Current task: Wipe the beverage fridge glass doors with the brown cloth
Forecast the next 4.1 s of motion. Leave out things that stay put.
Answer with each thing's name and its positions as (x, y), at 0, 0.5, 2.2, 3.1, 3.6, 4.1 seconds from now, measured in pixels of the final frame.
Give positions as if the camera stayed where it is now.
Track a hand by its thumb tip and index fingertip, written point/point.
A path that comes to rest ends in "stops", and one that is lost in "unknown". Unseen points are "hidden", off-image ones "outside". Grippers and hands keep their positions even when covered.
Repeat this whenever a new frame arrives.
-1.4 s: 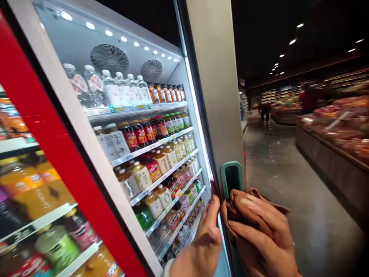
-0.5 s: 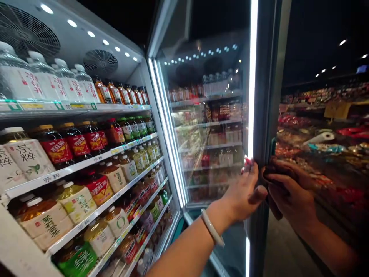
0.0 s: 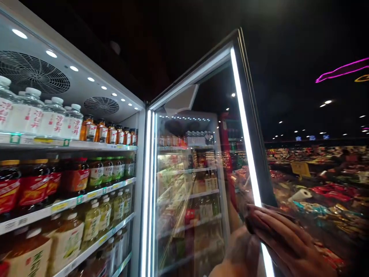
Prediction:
brown cloth: (268, 221) (230, 151) hidden (191, 113) (184, 118) (179, 124)
glass fridge door with green handle: (199, 192) (185, 175) (190, 169) (188, 170) (187, 170) (183, 170)
left hand: (259, 241)/(260, 216) (213, 143)/(212, 129) (197, 116)/(196, 106) (181, 123)/(181, 115) (174, 126)/(173, 118) (169, 130)/(169, 122)
right hand: (267, 235)/(253, 224) (228, 152)/(215, 145) unknown

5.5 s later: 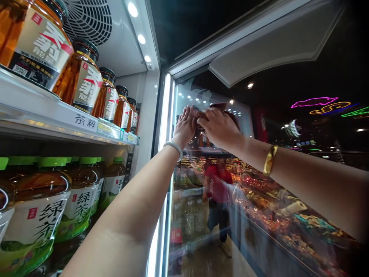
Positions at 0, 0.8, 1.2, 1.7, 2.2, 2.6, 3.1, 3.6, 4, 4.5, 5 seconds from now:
brown cloth: (218, 119) (217, 108) (201, 125) (201, 141) (187, 147) (184, 166) (196, 173) (224, 184) (263, 192) (323, 202) (338, 200)
glass fridge door with green handle: (254, 192) (251, 196) (250, 192) (252, 195) (245, 197) (244, 199) (248, 202) (258, 208) (268, 208) (281, 214) (283, 212)
left hand: (194, 120)/(193, 107) (192, 120)/(191, 108) (183, 122)/(185, 113) (176, 140)/(181, 131) (169, 150)/(175, 141) (161, 154)/(166, 145) (175, 173)/(179, 159) (197, 190)/(196, 169) (217, 192)/(213, 168) (251, 204)/(244, 174) (260, 207)/(255, 177)
right hand: (206, 122)/(198, 116) (205, 113)/(199, 106) (191, 129)/(185, 124) (188, 146)/(182, 139) (181, 154)/(174, 147) (172, 177)/(164, 172) (185, 180)/(178, 172) (215, 198)/(205, 187) (245, 207)/(234, 191) (284, 217)/(277, 200) (296, 218)/(295, 196)

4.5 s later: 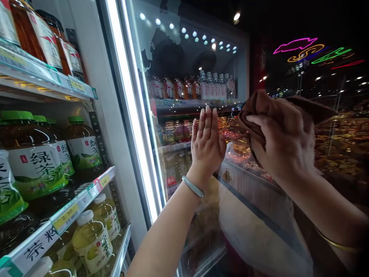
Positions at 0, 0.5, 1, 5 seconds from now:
brown cloth: (274, 115) (285, 110) (299, 109) hidden
glass fridge door with green handle: (242, 135) (244, 133) (247, 127) (266, 167)
left hand: (221, 134)/(216, 109) (227, 135)/(225, 111) (230, 141)/(229, 119) (285, 228)/(286, 209)
right hand: (244, 136)/(241, 125) (252, 135)/(255, 117) (263, 135)/(262, 114) unknown

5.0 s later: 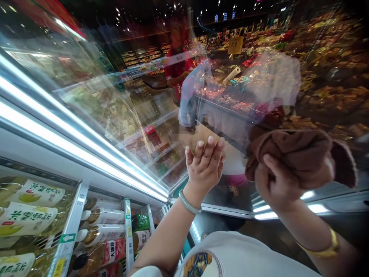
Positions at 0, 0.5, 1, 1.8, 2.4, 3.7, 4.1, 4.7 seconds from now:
brown cloth: hidden hidden (195, 152) (170, 168) (137, 166) (121, 176) (133, 178) (163, 182)
glass fridge door with green handle: (213, 92) (190, 103) (165, 116) (151, 122) (149, 123) (133, 146) (122, 147) hidden
left hand: (221, 159)/(221, 144) (192, 174)/(183, 155) (177, 187)/(163, 159) (188, 174)/(179, 166) (144, 168)/(131, 162) (129, 174)/(119, 172) (142, 178)/(132, 175) (175, 186)/(167, 182)

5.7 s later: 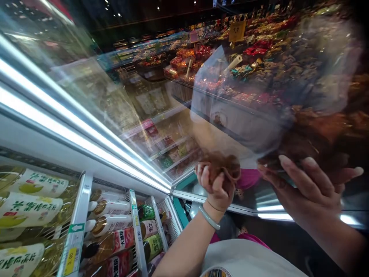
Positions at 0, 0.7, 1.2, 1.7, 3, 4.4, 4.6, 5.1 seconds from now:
brown cloth: (220, 169) (270, 179) (316, 196) (295, 195) outside (303, 207) (275, 196) (270, 201)
glass fridge door with green handle: (219, 85) (252, 94) (304, 90) (328, 83) (307, 120) (284, 106) (260, 108) (243, 113)
left hand: (229, 179)/(225, 176) (296, 194)/(300, 193) (334, 204)/(339, 195) (302, 197)/(307, 192) outside (318, 221)/(330, 220) (283, 206)/(295, 206) (282, 214)/(292, 214)
right hand: (276, 179)/(263, 174) (308, 190)/(302, 184) (352, 210)/(359, 202) (364, 210)/outside outside (366, 207)/outside (354, 207)/outside (324, 200)/(361, 194)

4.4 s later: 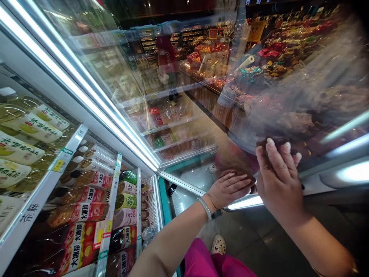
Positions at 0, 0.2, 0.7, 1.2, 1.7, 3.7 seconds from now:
brown cloth: (235, 178) (216, 165) (217, 175) (209, 161) (191, 161) (174, 161)
glass fridge door with green handle: (202, 77) (194, 80) (192, 87) (193, 93) (184, 120) (162, 153)
left hand: (241, 189)/(251, 189) (219, 174)/(225, 173) (222, 185)/(229, 185) (211, 170)/(215, 168) (199, 169)/(197, 167) (175, 170)/(177, 166)
right hand: (261, 169)/(259, 150) (255, 169)/(257, 150) (244, 168)/(249, 152) (219, 171)/(215, 160) (203, 170)/(198, 162) (177, 173)/(172, 167)

